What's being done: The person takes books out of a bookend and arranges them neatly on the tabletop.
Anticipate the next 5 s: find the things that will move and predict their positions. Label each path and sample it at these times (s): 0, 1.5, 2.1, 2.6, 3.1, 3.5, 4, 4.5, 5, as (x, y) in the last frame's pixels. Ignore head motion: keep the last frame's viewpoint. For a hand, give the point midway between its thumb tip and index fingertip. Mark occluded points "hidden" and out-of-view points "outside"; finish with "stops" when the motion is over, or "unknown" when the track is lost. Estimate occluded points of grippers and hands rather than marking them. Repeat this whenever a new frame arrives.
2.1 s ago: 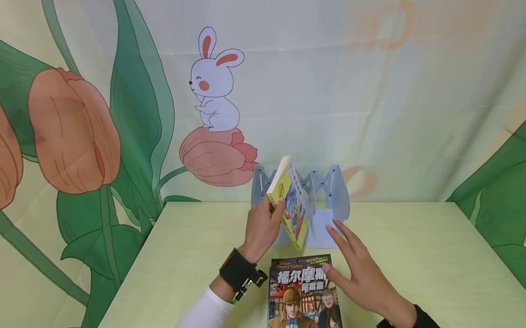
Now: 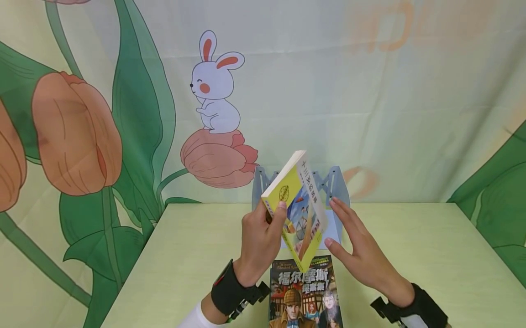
yellow and white paperback book: (296, 210) (304, 239) (304, 247) (308, 256) (306, 258) (308, 267) (309, 273) (309, 279) (308, 286)
left hand: (276, 196) (277, 209) (273, 211) (273, 211) (269, 210) (269, 212) (268, 214) (268, 221) (269, 228)
right hand: (316, 215) (316, 216) (316, 221) (319, 223) (320, 226) (321, 230) (320, 234) (319, 241) (317, 248)

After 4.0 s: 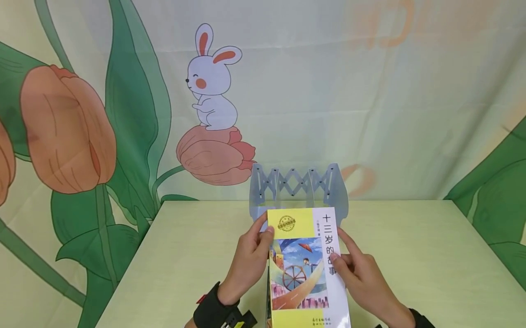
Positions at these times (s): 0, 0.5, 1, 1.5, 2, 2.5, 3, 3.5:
yellow and white paperback book: (307, 272) (307, 278) (305, 284) (306, 288) (306, 291) (305, 294) stops
left hand: (266, 213) (266, 219) (266, 226) (268, 232) (270, 238) (270, 240) (269, 243) (269, 247)
right hand: (318, 232) (317, 240) (315, 247) (314, 254) (313, 258) (312, 261) stops

